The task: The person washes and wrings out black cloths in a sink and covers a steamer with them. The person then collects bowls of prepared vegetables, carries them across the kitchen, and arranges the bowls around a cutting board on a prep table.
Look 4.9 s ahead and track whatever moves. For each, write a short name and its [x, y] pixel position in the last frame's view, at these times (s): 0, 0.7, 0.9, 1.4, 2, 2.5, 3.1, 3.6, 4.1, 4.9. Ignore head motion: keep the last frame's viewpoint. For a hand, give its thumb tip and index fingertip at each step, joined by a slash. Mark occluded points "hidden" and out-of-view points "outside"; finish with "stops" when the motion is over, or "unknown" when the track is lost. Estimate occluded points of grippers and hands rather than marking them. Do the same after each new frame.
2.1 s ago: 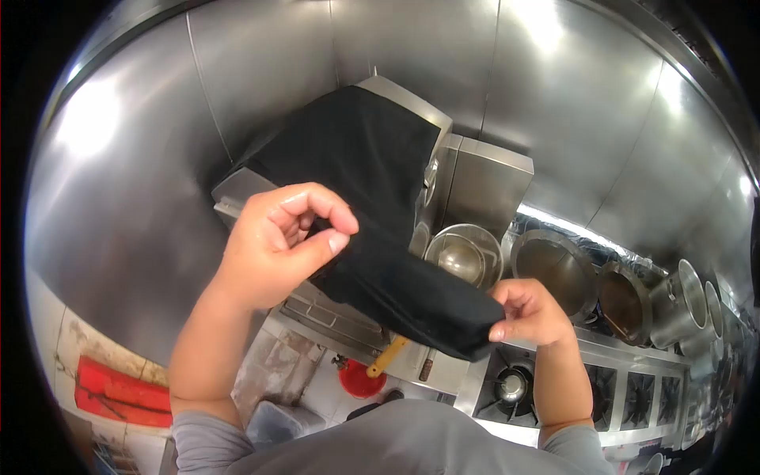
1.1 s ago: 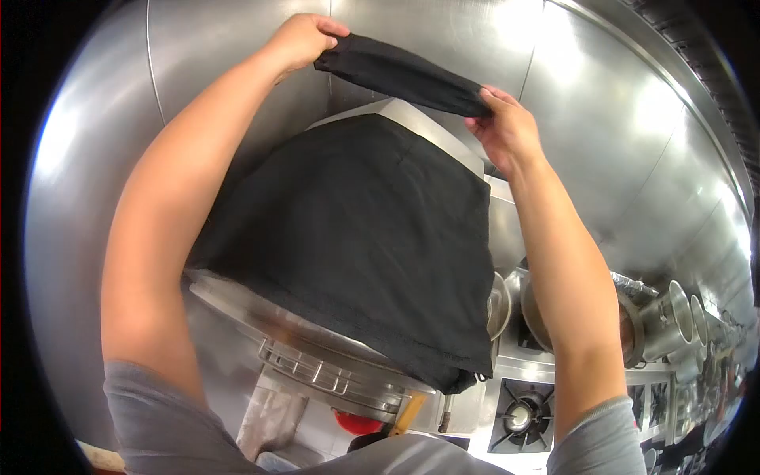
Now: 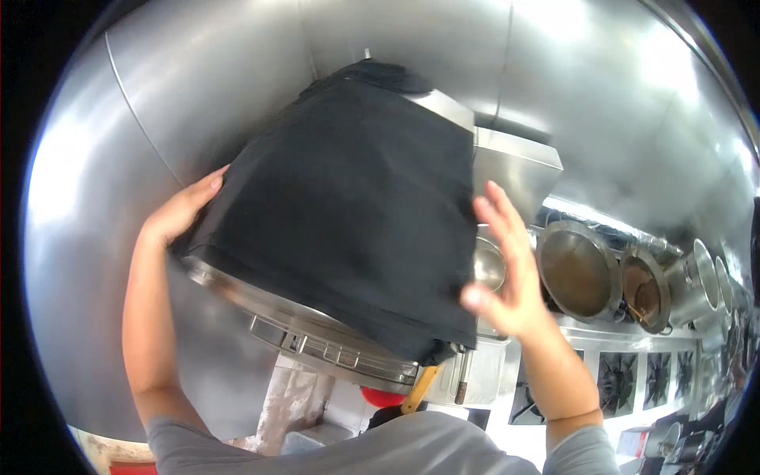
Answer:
left hand: [220, 173]/[232, 165] [405, 458]/[407, 355] [593, 401]/[603, 373] [520, 456]/[522, 449] [558, 454]/[561, 453] outside outside unknown
right hand: [462, 295]/[485, 202] [529, 448]/[538, 430] outside outside outside outside outside outside outside unknown

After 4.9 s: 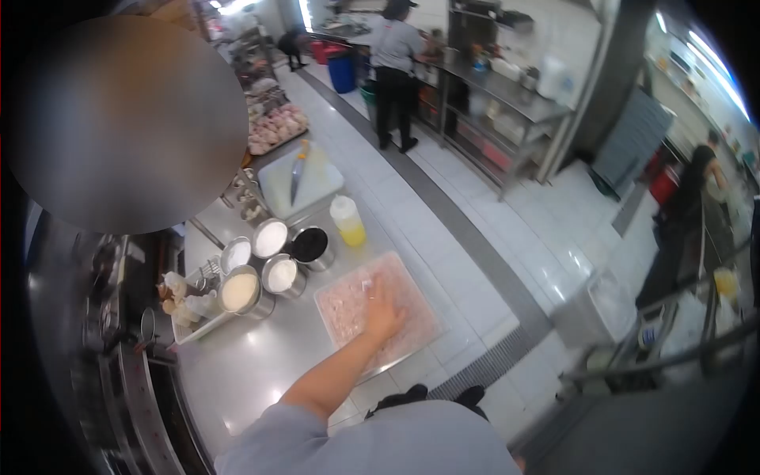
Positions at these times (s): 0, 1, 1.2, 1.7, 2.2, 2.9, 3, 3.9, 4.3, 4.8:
left hand: [405, 307]/[395, 275] [405, 272]/[378, 257] [401, 264]/[370, 255] [400, 271]/[367, 264] [471, 247]/[464, 260] [379, 146]/[371, 152] [386, 152]/[379, 158] [314, 121]/[310, 126] [317, 138]/[315, 144] [302, 113]/[301, 118]
right hand: [501, 449]/[501, 452] [568, 267]/[567, 266] [562, 286]/[560, 282] [536, 217]/[533, 218] [473, 150]/[472, 151] [475, 159]/[474, 162] [452, 138]/[456, 141] [351, 94]/[353, 99] [333, 85]/[334, 89] [369, 88]/[371, 90]

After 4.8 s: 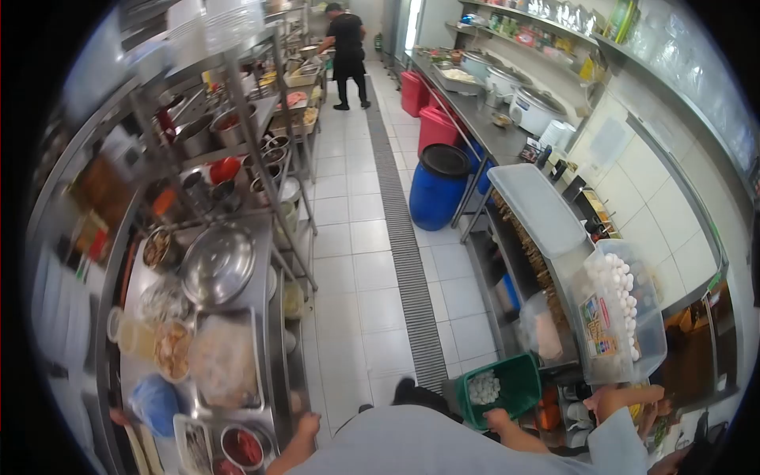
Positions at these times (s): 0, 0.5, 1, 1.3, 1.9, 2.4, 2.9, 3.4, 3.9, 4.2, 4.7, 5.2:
left hand: [321, 415]/[317, 414] [319, 314]/[311, 311] [313, 306]/[310, 311] [329, 183]/[324, 184] [333, 196]/[329, 203] [332, 119]/[328, 122] [350, 116]/[346, 119] [349, 97]/[347, 100] [406, 56]/[407, 57] [423, 58]/[425, 60] stops
right hand: [481, 417]/[482, 414] [460, 335]/[464, 339] [438, 235]/[441, 237] [450, 264]/[447, 266] [413, 143]/[415, 146] [422, 150]/[424, 154] [419, 100]/[420, 102] [435, 65]/[436, 74] [435, 70]/[436, 74] stops

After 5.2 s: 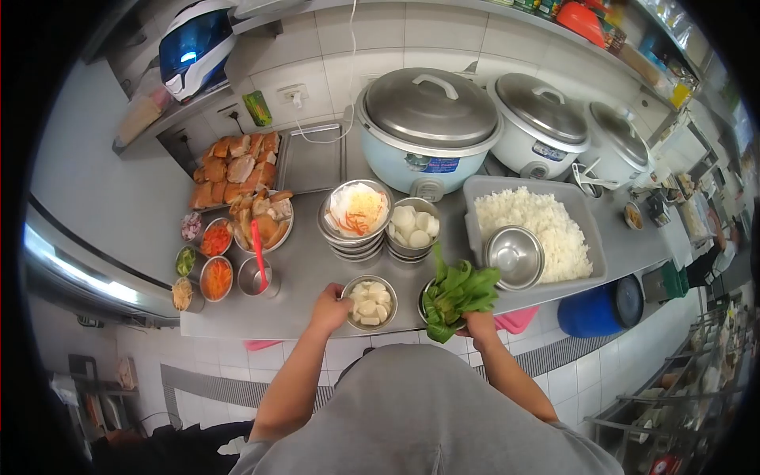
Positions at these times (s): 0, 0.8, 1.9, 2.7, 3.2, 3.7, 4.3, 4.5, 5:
steel bowl of leafy greens: [454, 298] [463, 296] [487, 279] [496, 304] [504, 363] [547, 432] [573, 452] [588, 450] [618, 441]
steel bowl of pale tofu pieces: [369, 303] [390, 291] [462, 288] [465, 308] [532, 377] [561, 450] [577, 472] [589, 474] [615, 465]
stacked steel bowls with white radish slices: [413, 226] [413, 226] [413, 226] [413, 226] [411, 227] [425, 277] [529, 341] [569, 329] [647, 310]
steel bowl of chopped green herbs: hidden [409, 306] hidden hidden [511, 368] [546, 439] [567, 460] [580, 461] [606, 454]
left hand: [349, 297]/[344, 289] [369, 288]/[363, 280] [438, 283]/[428, 270] [420, 278]/[421, 276] [409, 239]/[405, 241] [409, 292]/[410, 288] [511, 350]/[508, 341] [554, 336]/[550, 329] [639, 310]/[634, 310]
right hand: [460, 303]/[460, 295] [468, 301]/[467, 295] [474, 304]/[471, 299] [475, 318]/[471, 314] [526, 384]/[516, 375] [555, 454]/[551, 446] [568, 474]/[566, 466] [577, 473]/[578, 466] [603, 462]/[604, 460]

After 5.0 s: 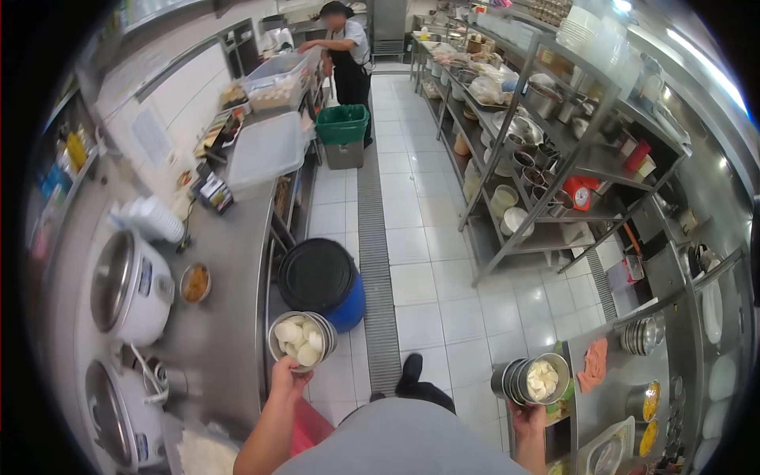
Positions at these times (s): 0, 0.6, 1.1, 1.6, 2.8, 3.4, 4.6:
steel bowl of leafy greens: [506, 381] [489, 244] [470, 175] [447, 114] [423, 61] [422, 46] [452, 44]
steel bowl of pale tofu pieces: [544, 379] [525, 240] [494, 175] [467, 114] [436, 62] [434, 47] [451, 48]
stacked steel bowls with white radish slices: [299, 340] [303, 257] [329, 163] [334, 132] [359, 77] [378, 56] [418, 39]
steel bowl of chopped green herbs: [520, 381] [503, 243] [478, 177] [454, 116] [428, 64] [426, 48] [444, 48]
left hand: [296, 360]/[301, 348] [303, 267]/[305, 265] [328, 167]/[329, 170] [337, 130]/[336, 136] [362, 72]/[360, 77] [378, 52]/[378, 55] [415, 32]/[417, 36]
right hand: [529, 395]/[527, 384] [521, 248]/[511, 249] [489, 182]/[484, 183] [466, 114]/[461, 117] [436, 62]/[433, 64] [433, 46]/[431, 49] [449, 48]/[449, 50]

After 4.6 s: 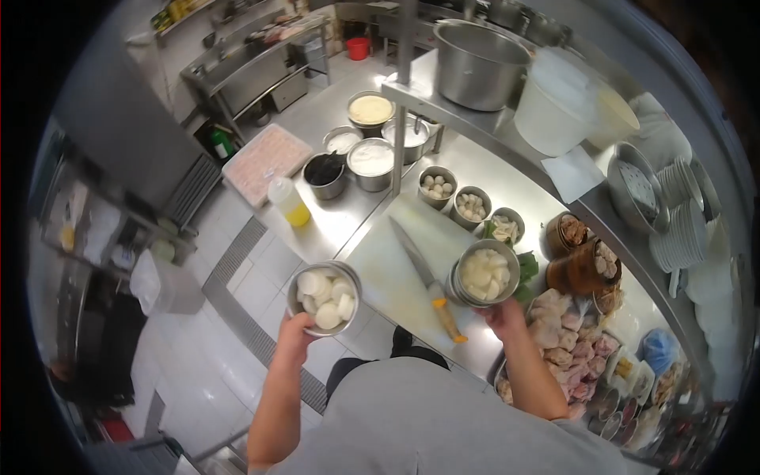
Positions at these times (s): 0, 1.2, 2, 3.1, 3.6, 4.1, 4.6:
steel bowl of leafy greens: [505, 273] [505, 250] stops
steel bowl of pale tofu pieces: [487, 273] [491, 273] [492, 272] [503, 276] [503, 271] [515, 267] [529, 264]
stacked steel bowls with white radish slices: [325, 297] [385, 239] stops
steel bowl of chopped green herbs: [458, 281] [474, 287] stops
left hand: [311, 317]/[311, 295] [478, 254]/[469, 248] [474, 251]/[469, 247] [500, 247]/[490, 244] [495, 242]/[485, 238] [515, 227]/[500, 232] [515, 224]/[532, 243]
right hand: [495, 287]/[486, 282] [516, 290]/[520, 295] [519, 286]/[523, 290] [528, 282]/[532, 291] [530, 274]/[534, 282] [545, 272]/[550, 279] [562, 265]/[565, 277]

